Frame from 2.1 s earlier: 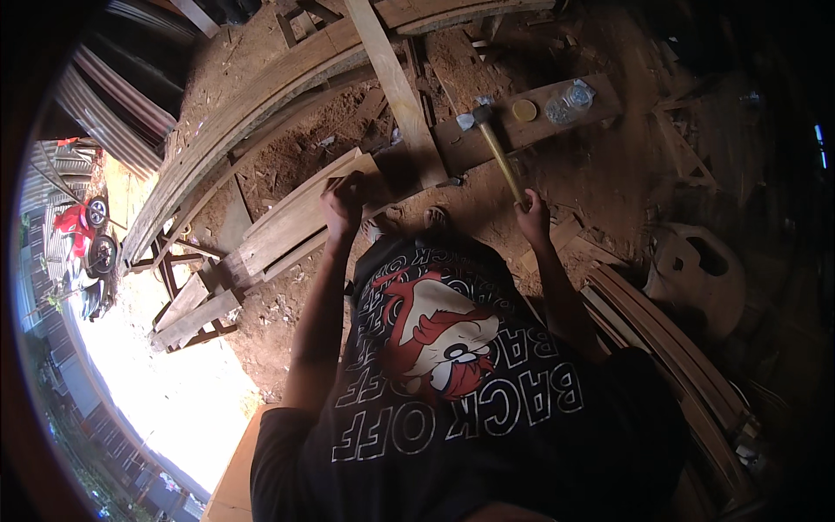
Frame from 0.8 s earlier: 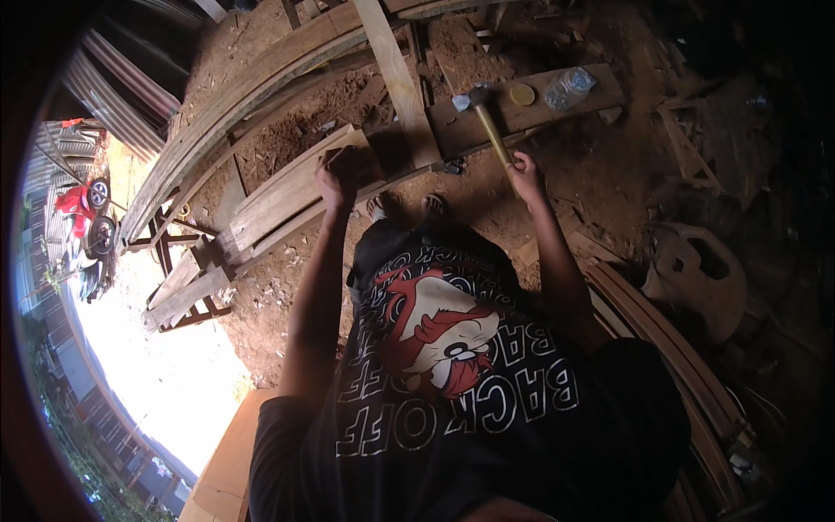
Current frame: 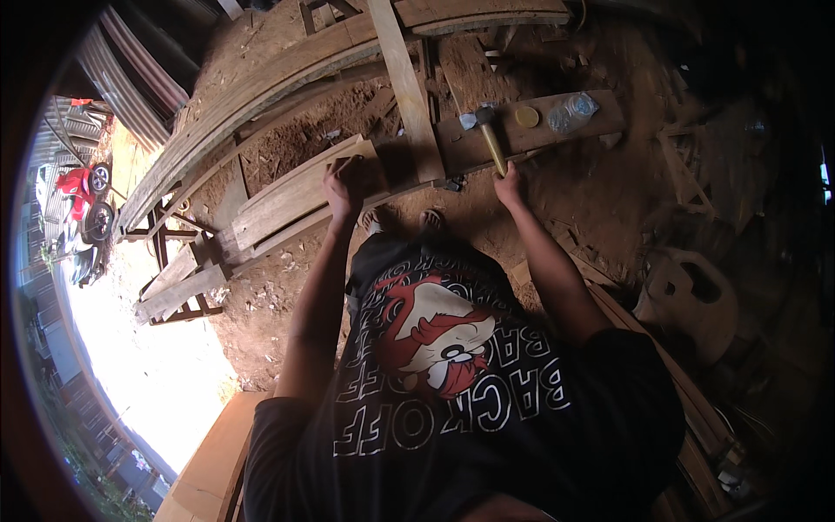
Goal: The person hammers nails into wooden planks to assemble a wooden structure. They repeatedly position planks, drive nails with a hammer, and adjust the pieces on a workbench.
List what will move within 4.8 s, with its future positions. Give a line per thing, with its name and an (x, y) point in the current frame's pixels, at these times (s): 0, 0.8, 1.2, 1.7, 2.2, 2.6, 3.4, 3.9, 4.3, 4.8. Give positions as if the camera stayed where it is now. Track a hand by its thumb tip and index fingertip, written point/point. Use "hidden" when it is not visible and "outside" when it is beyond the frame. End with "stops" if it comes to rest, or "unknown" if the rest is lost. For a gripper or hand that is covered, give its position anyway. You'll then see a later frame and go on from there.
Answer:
hammer with yellow handle: (493, 144) (494, 139) (489, 161) (428, 154) (425, 150) (422, 162) (423, 165) (419, 166) (433, 173) (425, 169)
left hand: (359, 168)/(359, 156) (371, 168)/(367, 156) (374, 168)/(372, 153) (379, 165)/(376, 150) (383, 163)/(379, 152) (384, 168)/(382, 149) (383, 167)/(382, 149) (383, 171)/(379, 151) (360, 178)/(338, 149) (360, 187)/(332, 148)
right hand: (493, 171)/(503, 164) (488, 156)/(492, 158) (476, 200)/(477, 191) (430, 184)/(448, 179) (432, 177)/(448, 174) (438, 185)/(442, 168) (436, 190)/(442, 167) (432, 190)/(438, 168) (438, 200)/(449, 179) (424, 198)/(438, 169)

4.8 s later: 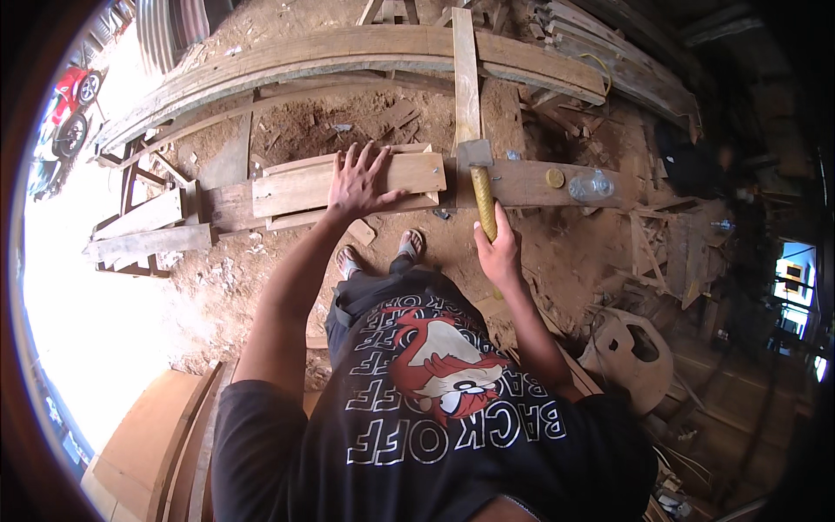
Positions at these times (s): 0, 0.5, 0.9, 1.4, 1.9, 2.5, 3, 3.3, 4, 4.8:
hammer with yellow handle: (483, 198) (483, 198) (482, 192) (488, 192) (483, 196) (469, 206) (492, 203) (467, 210) (534, 227) (530, 194)
left hand: (403, 193)/(385, 145) (409, 193)/(389, 146) (411, 192)/(393, 146) (413, 192)/(393, 147) (414, 192)/(394, 147) (416, 193)/(396, 147) (415, 193)/(395, 147) (415, 193)/(397, 147) (401, 194)/(389, 149) (351, 324)/(334, 324)
right hand: (476, 224)/(492, 202) (468, 224)/(488, 200) (467, 225)/(489, 198) (470, 223)/(490, 195) (465, 227)/(485, 204) (467, 232)/(485, 205) (477, 228)/(496, 207) (470, 230)/(484, 209) (521, 243)/(525, 232) (526, 211)/(525, 205)

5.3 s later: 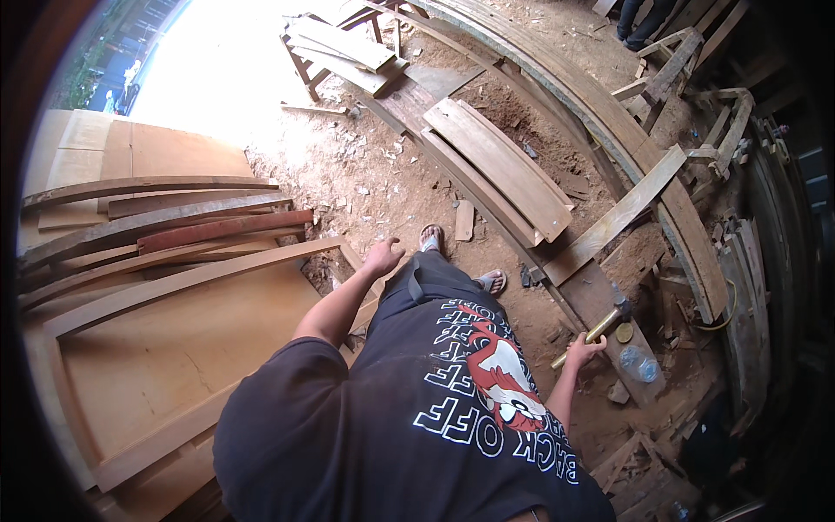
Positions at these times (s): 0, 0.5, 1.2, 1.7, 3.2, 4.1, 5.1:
weathered grey plank: (314, 108) (314, 108) (314, 108) (314, 108) (297, 142) (251, 83) (406, 26)
left hand: (403, 251)/(395, 241) (373, 240)/(367, 234) (333, 286)/(334, 289) (355, 302)/(365, 305) (324, 192)/(330, 194) (292, 224)/(295, 229) (254, 214)/(257, 217)
right hand: (585, 332)/(602, 335) (586, 342)/(605, 349) (467, 248)/(476, 244) (359, 137)/(366, 135) (318, 162)/(318, 143) (276, 96)/(280, 75) (429, 59)/(445, 41)

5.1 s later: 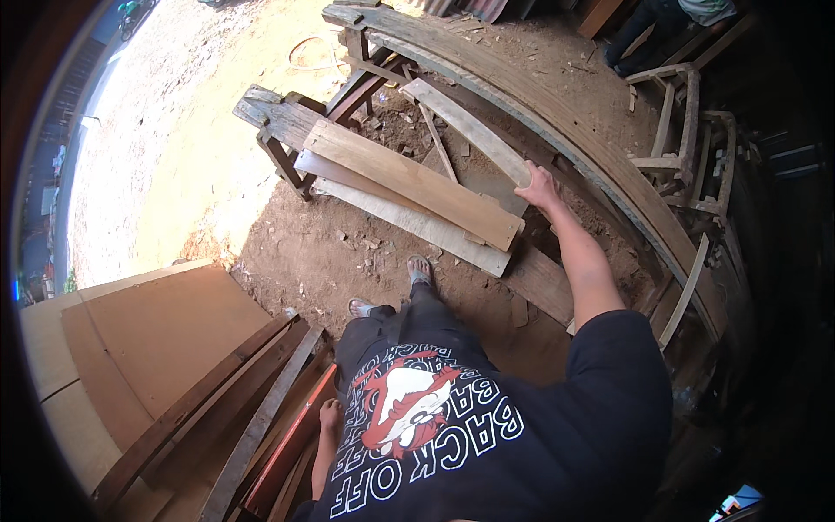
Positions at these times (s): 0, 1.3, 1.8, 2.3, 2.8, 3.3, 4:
weathered grey plank: (480, 137) (491, 169) (479, 154) stops
light tan plank: (415, 181) (415, 181) (415, 181) (404, 187) (403, 190) (502, 154) (492, 197)
left hand: (336, 397)/(335, 395) (312, 414)/(314, 413) (324, 410)/(325, 409) (340, 381)/(342, 381) (340, 355)/(342, 356) (344, 354)/(344, 354) (346, 372)/(345, 372)
right hand: (518, 191)/(529, 159) (528, 216)/(534, 188) (517, 182)/(524, 160) (432, 227)/(429, 185) (428, 228)/(428, 186) (531, 205)/(532, 173) (506, 224)/(504, 200)

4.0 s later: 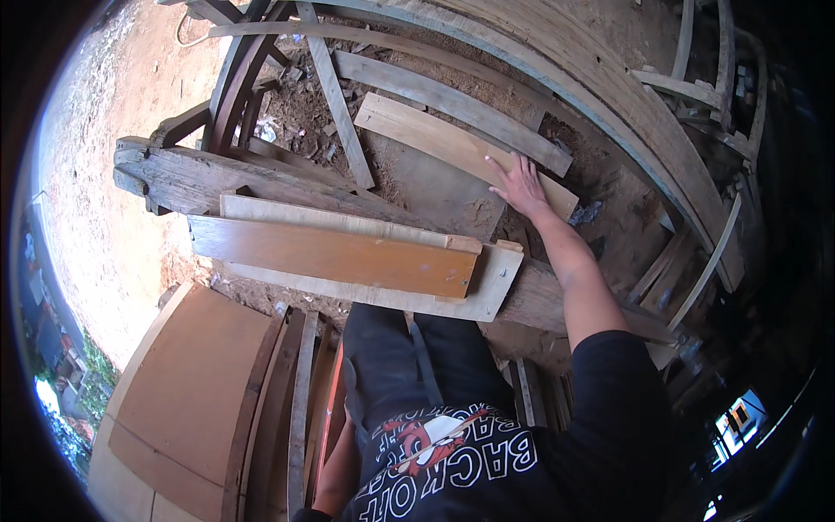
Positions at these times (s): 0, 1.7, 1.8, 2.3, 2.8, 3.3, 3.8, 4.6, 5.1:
light tan plank: (470, 151) (451, 157) (452, 151) (440, 154) (441, 142) (440, 136) (432, 134) stops
narrow wooden batten: (335, 98) (336, 122) (335, 117) (312, 112) (312, 117) (311, 116) (311, 116) (321, 107) (321, 107)
left hand: (351, 385)/(351, 381) (334, 76)/(313, 87) (336, 72)/(312, 84) (308, 79)/(290, 98) (306, 81)/(291, 98) (306, 81)/(291, 96) (307, 81)/(288, 97) (285, 286)/(290, 229) (283, 273)/(300, 231)
right hand: (494, 188)/(488, 157) (488, 201)/(491, 168) (487, 197)/(490, 165) (473, 188)/(465, 162) (474, 176)/(471, 150) (469, 170)/(466, 146) (457, 164)/(452, 144) (403, 307)/(373, 263) (390, 286)/(361, 258)

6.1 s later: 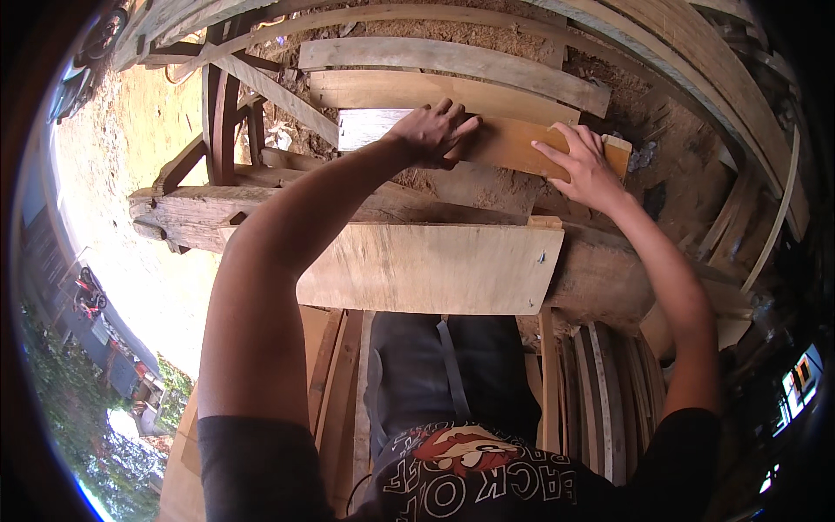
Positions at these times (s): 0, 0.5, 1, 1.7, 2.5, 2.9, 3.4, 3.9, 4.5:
orange-brown varnished plank: (485, 140) (506, 132) (492, 115) (460, 148) (447, 150) (440, 148) stops
wide pale plywood board: (411, 266) (411, 266) (411, 266) (411, 266) (411, 266) (411, 266) (389, 266) (387, 246) (386, 224)
narrow wooden batten: (277, 95) (296, 109) (249, 116) (214, 117) stops
left hand: (456, 153)/(471, 111) (322, 101)/(289, 121) (263, 100)/(253, 113) (230, 133)/(213, 136) (224, 133)/(205, 135) (219, 130)/(198, 129) (319, 310)/(313, 258) (312, 286)/(324, 238) (302, 206)/(269, 176)
right hand: (559, 179)/(536, 144) (588, 192)/(579, 154) (582, 174)/(569, 133) (548, 187)/(527, 158) (519, 186)/(504, 159) (526, 163)/(519, 131) (471, 316)/(424, 270) (456, 308)/(422, 254) (430, 257)/(416, 222)

